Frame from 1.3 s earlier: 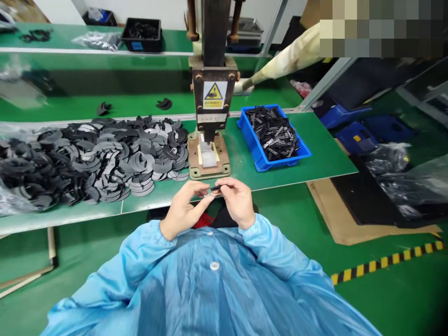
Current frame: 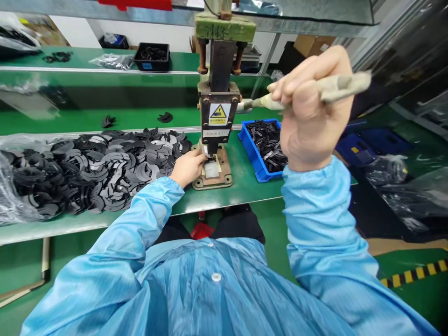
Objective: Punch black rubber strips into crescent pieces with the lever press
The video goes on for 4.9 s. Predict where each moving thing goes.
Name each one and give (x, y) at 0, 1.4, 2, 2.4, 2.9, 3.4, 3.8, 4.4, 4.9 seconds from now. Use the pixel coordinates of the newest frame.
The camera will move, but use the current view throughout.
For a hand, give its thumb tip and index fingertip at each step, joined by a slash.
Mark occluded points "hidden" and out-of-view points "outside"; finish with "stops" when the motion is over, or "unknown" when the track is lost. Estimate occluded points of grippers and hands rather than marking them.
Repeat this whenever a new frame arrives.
cloth-wrapped press lever: (301, 95) (257, 142) stops
dark crescent piece: hidden (191, 206) (202, 163) (204, 162) (209, 161) stops
dark crescent piece: hidden hidden hidden hidden hidden hidden (168, 173) (180, 175) (198, 154)
left hand: (202, 162)/(207, 161) (188, 216)/(197, 208) (203, 156)/(198, 159) (208, 158)/(202, 156) (202, 157)/(198, 155) (160, 186)/(158, 176) (169, 179)/(170, 170) (182, 179)/(182, 175) (203, 159)/(198, 158)
right hand: (302, 92)/(288, 91) (252, 175)/(256, 179) stops

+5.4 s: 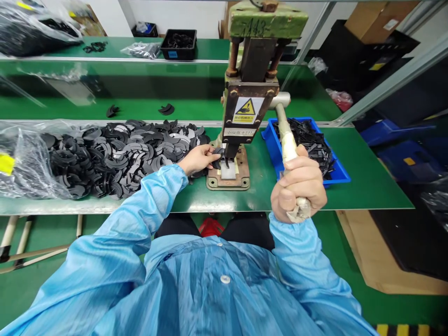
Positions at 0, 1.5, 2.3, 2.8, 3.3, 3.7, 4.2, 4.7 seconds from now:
cloth-wrapped press lever: (288, 147) (409, 62) stops
black rubber strip: hidden (219, 191) (222, 184) (205, 158) hidden hidden hidden hidden
dark crescent piece: (227, 162) (205, 201) (211, 193) (203, 166) (204, 111) stops
dark crescent piece: (218, 151) (199, 188) (205, 188) (201, 155) (204, 109) stops
left hand: (223, 157)/(214, 156) (215, 190)/(201, 190) (221, 191)/(214, 184) (209, 154)/(201, 158) (199, 106)/(197, 107) (185, 141)/(186, 152) (206, 204)/(205, 204) (205, 202)/(203, 204)
right hand: (281, 190)/(284, 193) (213, 193)/(216, 188) (223, 196)/(221, 196) (242, 192)/(241, 182) (288, 201)/(286, 194) (331, 169)/(325, 165) (311, 153)/(318, 143) (316, 159)/(317, 158)

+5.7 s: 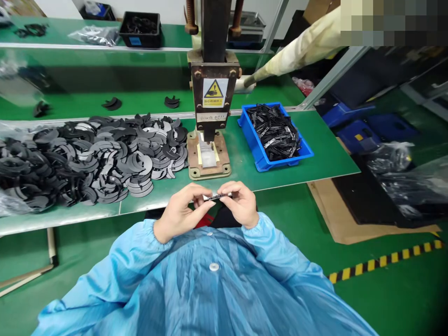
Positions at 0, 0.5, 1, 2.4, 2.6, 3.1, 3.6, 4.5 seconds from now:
cloth-wrapped press lever: (308, 47) (308, 47) (281, 100) (255, 123) (255, 125) (258, 126) (258, 124) (258, 121)
black rubber strip: (218, 196) (203, 149) (208, 147) hidden hidden hidden hidden hidden
dark crescent piece: hidden hidden hidden (167, 200) (172, 196) (200, 152) (202, 151) (207, 150)
left hand: (212, 204)/(213, 196) (197, 151)/(199, 149) (200, 151)/(206, 150) (164, 208)/(167, 203) (166, 201)/(169, 195) (204, 145)/(196, 147) (209, 147)/(201, 146) (207, 166)/(207, 163)
right hand: (219, 200)/(222, 193) (320, 101)/(312, 76) (285, 115)/(289, 123) (251, 164)/(257, 167) stops

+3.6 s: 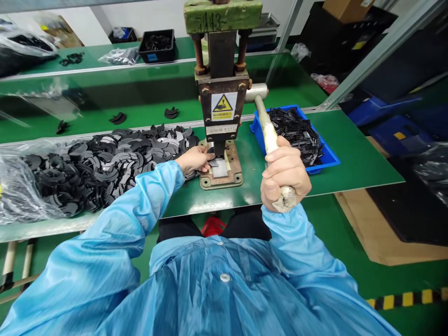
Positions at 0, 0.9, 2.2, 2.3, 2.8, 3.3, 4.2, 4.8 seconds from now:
cloth-wrapped press lever: (270, 137) (270, 135) (268, 137) (268, 138) (268, 137) (267, 138) (347, 46) (347, 46)
black rubber strip: hidden hidden hidden hidden hidden hidden (206, 184) (215, 193)
dark crescent piece: (212, 161) (217, 160) (217, 160) (217, 160) (217, 160) (217, 160) (198, 193) (210, 203)
dark crescent piece: hidden hidden (200, 158) (203, 157) (206, 152) (205, 152) (189, 183) (208, 192)
left hand: (219, 156)/(211, 156) (217, 177)/(217, 174) (205, 157)/(199, 160) (208, 155)/(204, 157) (213, 155)/(202, 156) (214, 156)/(205, 157) (198, 184)/(191, 186) (214, 189)/(201, 197)
right hand: (266, 181)/(269, 184) (263, 184)/(270, 183) (261, 180)/(269, 182) (261, 181)/(269, 182) (262, 183)/(271, 183) (263, 183)/(270, 183) (214, 190)/(213, 178) (217, 200)/(216, 198)

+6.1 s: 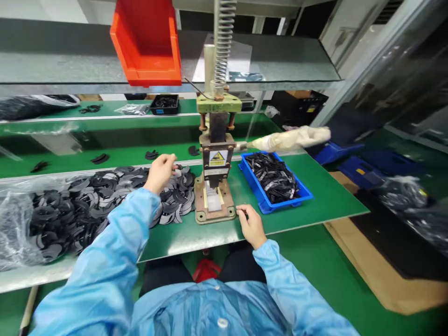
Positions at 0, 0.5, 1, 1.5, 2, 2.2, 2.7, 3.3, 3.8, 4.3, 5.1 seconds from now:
cloth-wrapped press lever: (287, 140) (287, 140) (287, 140) (287, 140) (287, 140) (287, 140) (287, 140) (261, 178) (251, 181) stops
black rubber strip: hidden hidden (290, 181) (263, 205) (219, 240) (219, 240) (205, 203) (210, 193) hidden hidden hidden
dark crescent piece: hidden hidden hidden hidden hidden hidden hidden hidden hidden (170, 220) (183, 234)
left hand: (174, 158)/(176, 162) (191, 235)/(189, 242) (194, 237)/(190, 243) (197, 236)/(196, 236) (213, 248)/(214, 241) (214, 246)/(215, 242) (206, 205)/(201, 202) (205, 195)/(208, 194) (176, 199)/(180, 194) (182, 238)/(179, 220) (184, 236)/(186, 232)
right hand: (239, 210)/(234, 209) (276, 196)/(274, 191) (293, 184)/(294, 183) (265, 206)/(264, 201) (222, 240)/(219, 235) (222, 241)/(219, 237) (251, 205)/(248, 197) (257, 193)/(262, 189) (244, 220)/(251, 221) (244, 211)/(247, 209) (245, 212)/(247, 210)

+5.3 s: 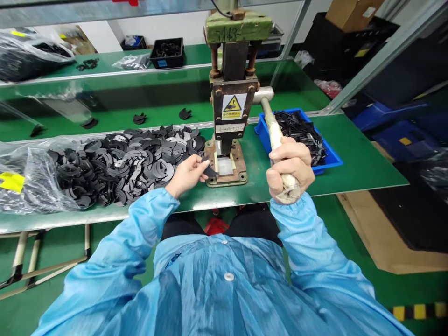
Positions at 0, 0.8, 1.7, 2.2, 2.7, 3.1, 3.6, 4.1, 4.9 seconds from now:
dark crescent piece: (209, 172) (217, 157) (219, 159) (218, 156) (223, 157) stops
dark crescent piece: hidden hidden hidden hidden hidden hidden hidden (135, 196) (162, 211)
left hand: (211, 162)/(204, 167) (227, 155)/(220, 153) (223, 155)/(222, 154) (216, 146)/(214, 155) (210, 146)/(210, 148) (155, 182)/(154, 176) (144, 207)/(128, 197) (141, 203)/(132, 189) (156, 216)/(163, 206)
right hand: (267, 173)/(270, 172) (269, 171)/(273, 173) (269, 171)/(272, 174) (268, 172)/(272, 173) (268, 172)/(272, 172) (268, 172)/(273, 170) (270, 173)/(280, 169) stops

